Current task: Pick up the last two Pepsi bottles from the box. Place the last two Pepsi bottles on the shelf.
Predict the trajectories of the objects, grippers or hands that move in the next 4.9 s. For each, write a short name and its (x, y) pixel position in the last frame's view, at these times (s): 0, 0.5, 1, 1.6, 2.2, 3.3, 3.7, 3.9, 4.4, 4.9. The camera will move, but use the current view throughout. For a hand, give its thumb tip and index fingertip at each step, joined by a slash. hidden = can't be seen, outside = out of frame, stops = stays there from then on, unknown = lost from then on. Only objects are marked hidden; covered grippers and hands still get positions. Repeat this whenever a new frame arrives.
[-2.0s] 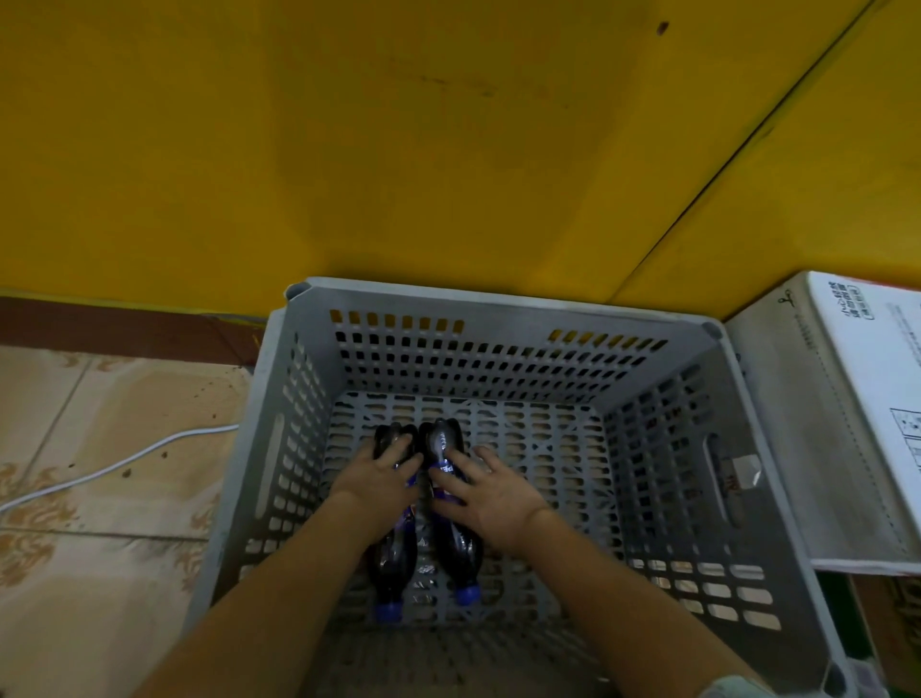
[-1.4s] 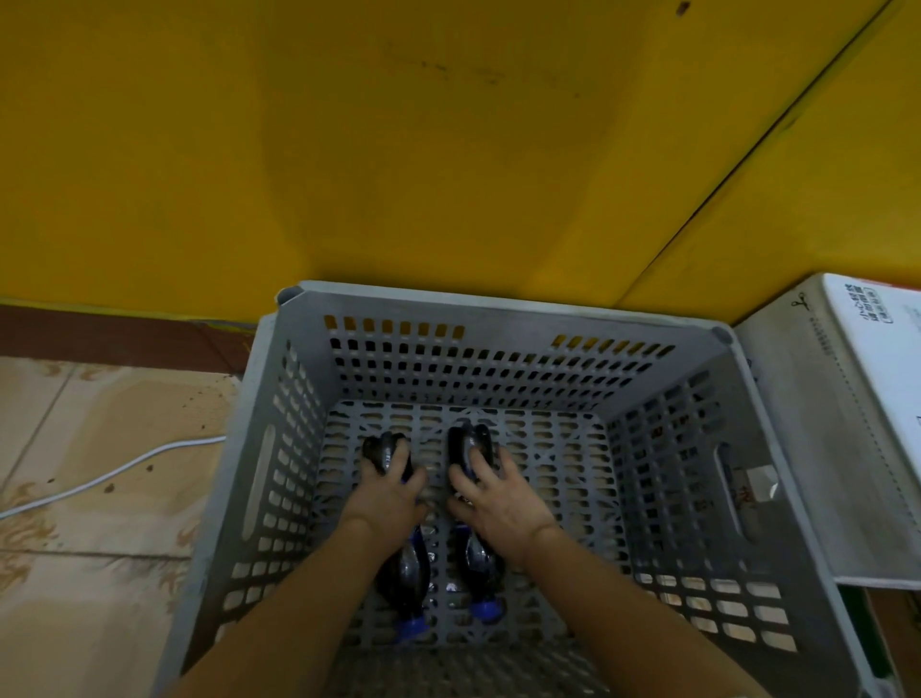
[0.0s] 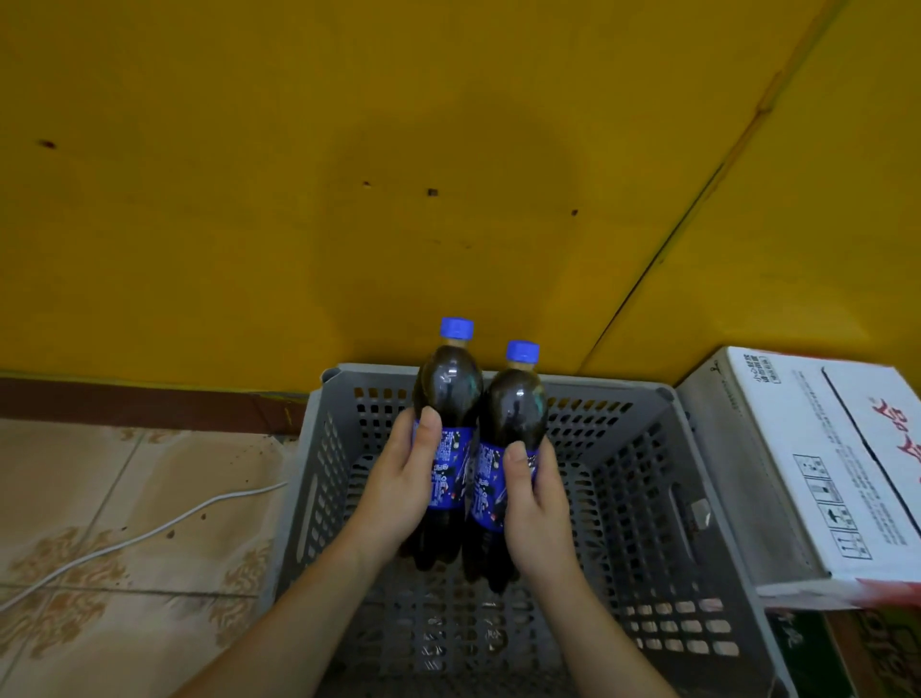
Pepsi bottle with blue cap: (448, 449) (514, 282) hidden hidden hidden hidden hidden hidden hidden hidden
Pepsi bottle with blue cap: (507, 468) (636, 309) hidden hidden hidden hidden hidden hidden hidden hidden
left hand: (437, 412)/(453, 417) (503, 173)/(515, 244) unknown
right hand: (512, 446)/(502, 425) (700, 224)/(615, 255) unknown

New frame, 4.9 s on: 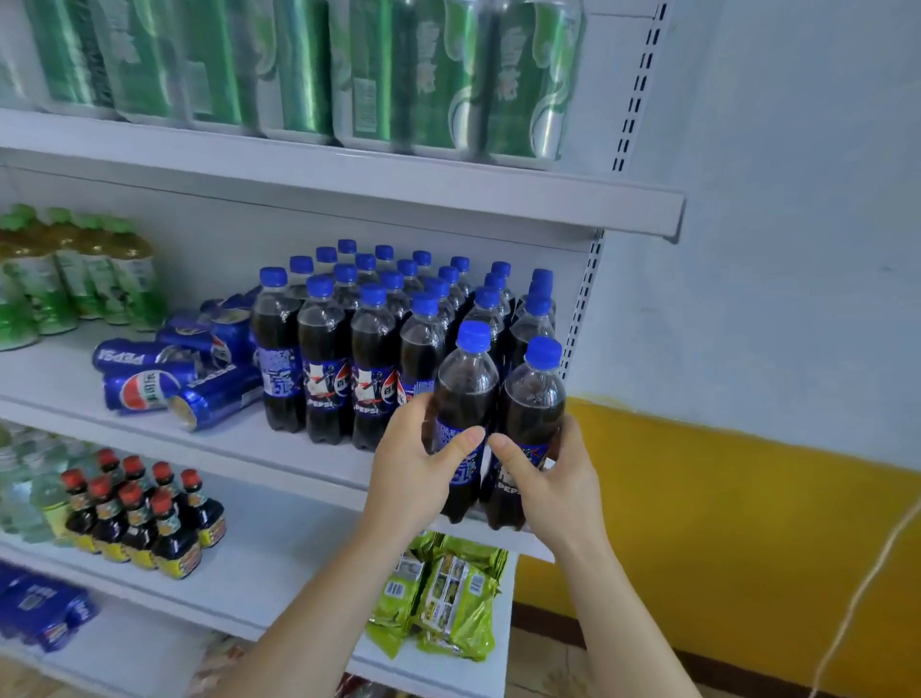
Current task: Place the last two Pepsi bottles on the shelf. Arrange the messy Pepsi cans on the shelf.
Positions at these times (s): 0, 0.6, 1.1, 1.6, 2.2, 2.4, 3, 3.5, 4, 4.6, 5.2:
Pepsi bottle with blue cap: (462, 422) (464, 412) (469, 400) (476, 393) (475, 392) (484, 392) stops
Pepsi bottle with blue cap: (525, 433) (518, 421) (523, 412) (527, 401) (527, 402) (531, 409) stops
blue Pepsi can: (148, 389) (148, 389) (148, 389) (148, 389) (148, 389) (148, 389) (148, 389) (148, 389) (148, 389) (166, 374) (159, 362)
blue Pepsi can: (219, 397) (219, 397) (219, 397) (219, 397) (219, 397) (219, 397) (219, 397) (219, 397) (219, 397) (223, 386) (225, 377)
left hand: (479, 423)/(457, 392) (468, 445)/(447, 395) (464, 471)/(435, 448) (474, 447)/(441, 433) (467, 437)/(440, 423) (456, 421)/(435, 408) (321, 398)/(318, 374) (175, 386)/(178, 357) (173, 365)/(171, 339) (161, 389)/(170, 350) (171, 368)/(172, 322)
right hand: (494, 435)/(527, 408) (488, 429)/(521, 401) (486, 467)/(528, 424) (488, 453)/(525, 422) (492, 447)/(545, 408) (499, 432)/(557, 396) (384, 412)/(440, 371) (224, 401)/(280, 361) (175, 383)/(223, 348) (179, 401)/(232, 373) (193, 377)/(235, 353)

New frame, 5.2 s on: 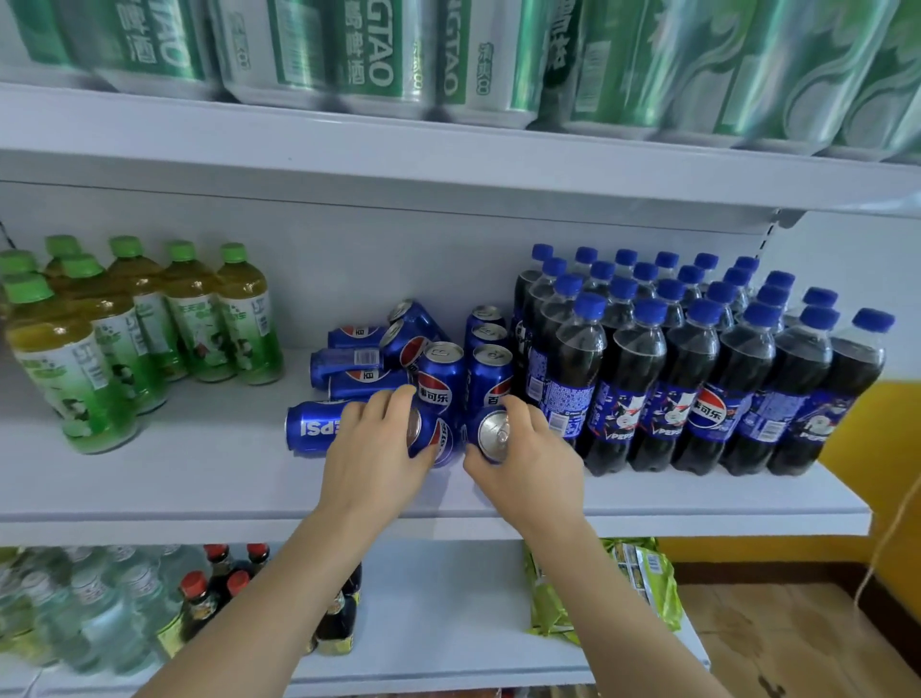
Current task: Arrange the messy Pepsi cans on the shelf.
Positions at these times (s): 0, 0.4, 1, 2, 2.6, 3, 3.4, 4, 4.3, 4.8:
blue Pepsi can: (424, 435) (444, 422) stops
blue Pepsi can: (406, 345) (406, 345) (406, 345) (406, 345) (406, 345) (406, 345) (415, 350) (420, 356) (430, 352) (454, 348)
blue Pepsi can: (420, 321) (420, 321) (420, 321) (420, 321) (420, 321) (420, 321) (422, 320) (427, 329) (436, 321) (458, 319)
left hand: (437, 438)/(410, 380) (463, 415)/(443, 361) (463, 411)/(449, 360) (423, 362)/(407, 354) (442, 408)/(440, 385) (445, 385)/(435, 383) (404, 321)/(385, 323) (410, 326)/(394, 334) (424, 320)/(408, 334) (456, 327)/(437, 326)
right hand: (471, 444)/(500, 402) (476, 409)/(497, 383) (478, 400)/(495, 376) (462, 339)/(481, 336) (423, 360)/(448, 359) (414, 341)/(447, 349) (406, 307)/(429, 306) (392, 314)/(410, 301) (411, 306)/(428, 296) (433, 312)/(453, 308)

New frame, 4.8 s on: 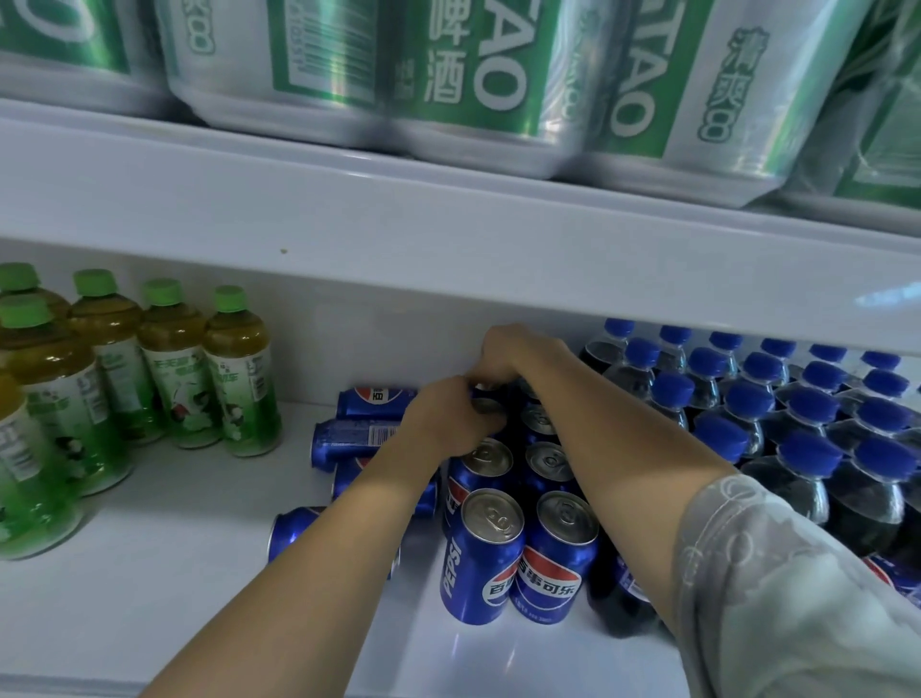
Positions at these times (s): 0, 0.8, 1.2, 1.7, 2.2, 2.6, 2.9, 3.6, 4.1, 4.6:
blue Pepsi can: (317, 540) (317, 540) (317, 540) (317, 540) (321, 565) (301, 562) (327, 557) (378, 563) (404, 560) (408, 556)
blue Pepsi can: (386, 486) (386, 486) (386, 486) (386, 486) (373, 502) (368, 500) (380, 494) (424, 463) (434, 457) (433, 450)
left hand: (499, 414)/(473, 405) (462, 396)/(454, 423) (413, 386)/(408, 416) (339, 453)/(326, 474) (317, 567)/(320, 512) (303, 556)/(307, 500) (350, 540)/(337, 489) (424, 542)/(403, 495) (449, 555)/(413, 480) (451, 530)/(403, 486)
right hand: (467, 383)/(492, 380) (462, 386)/(489, 385) (446, 369)/(472, 364) (342, 452)/(365, 440) (334, 492)/(335, 487) (317, 480)/(329, 468) (338, 448)/(379, 436) (402, 452)/(411, 437) (404, 462)/(404, 440) (402, 464)/(406, 441)

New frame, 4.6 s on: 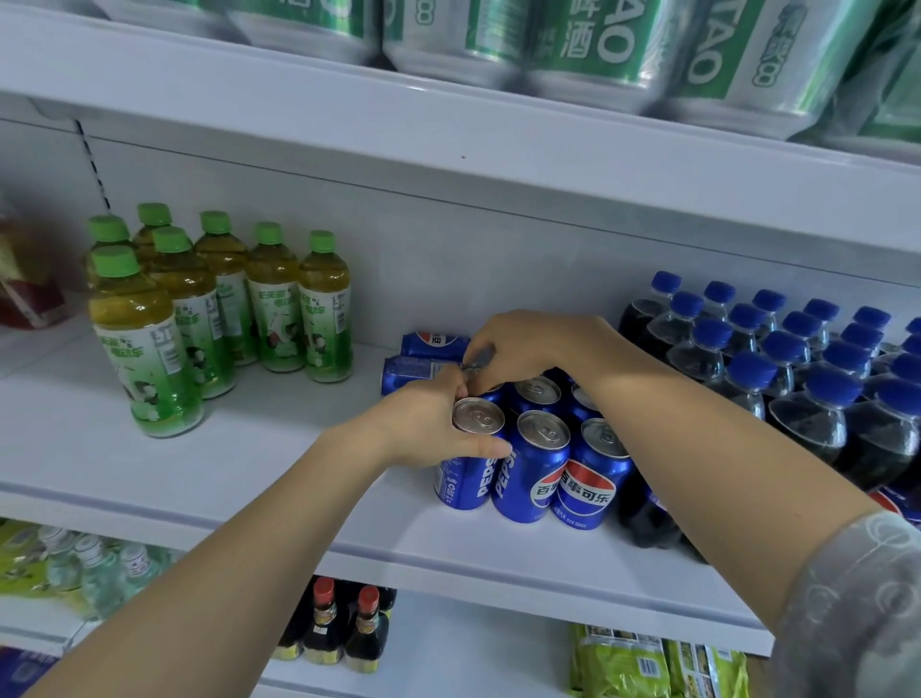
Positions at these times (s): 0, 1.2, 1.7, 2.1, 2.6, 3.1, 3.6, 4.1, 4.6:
blue Pepsi can: (414, 376) (430, 377) (425, 379) (433, 363) (459, 354) (476, 352) (486, 351) stops
blue Pepsi can: (435, 347) (424, 344) (420, 349) (450, 332) (471, 324) (484, 326) stops
left hand: (507, 433)/(465, 401) (408, 394)/(410, 353) (414, 400)/(412, 361) (448, 355)/(424, 350) (474, 340)/(450, 341) (475, 326)/(460, 353) (476, 321)/(475, 366) (454, 335)/(484, 350) (449, 345)/(477, 364)
right hand: (464, 385)/(465, 371) (424, 348)/(421, 333) (422, 360)/(416, 346) (442, 342)/(446, 311) (466, 325)/(480, 331) (471, 326)/(484, 321) (467, 325)/(481, 321) (466, 323)/(480, 321) (494, 290)/(507, 310)

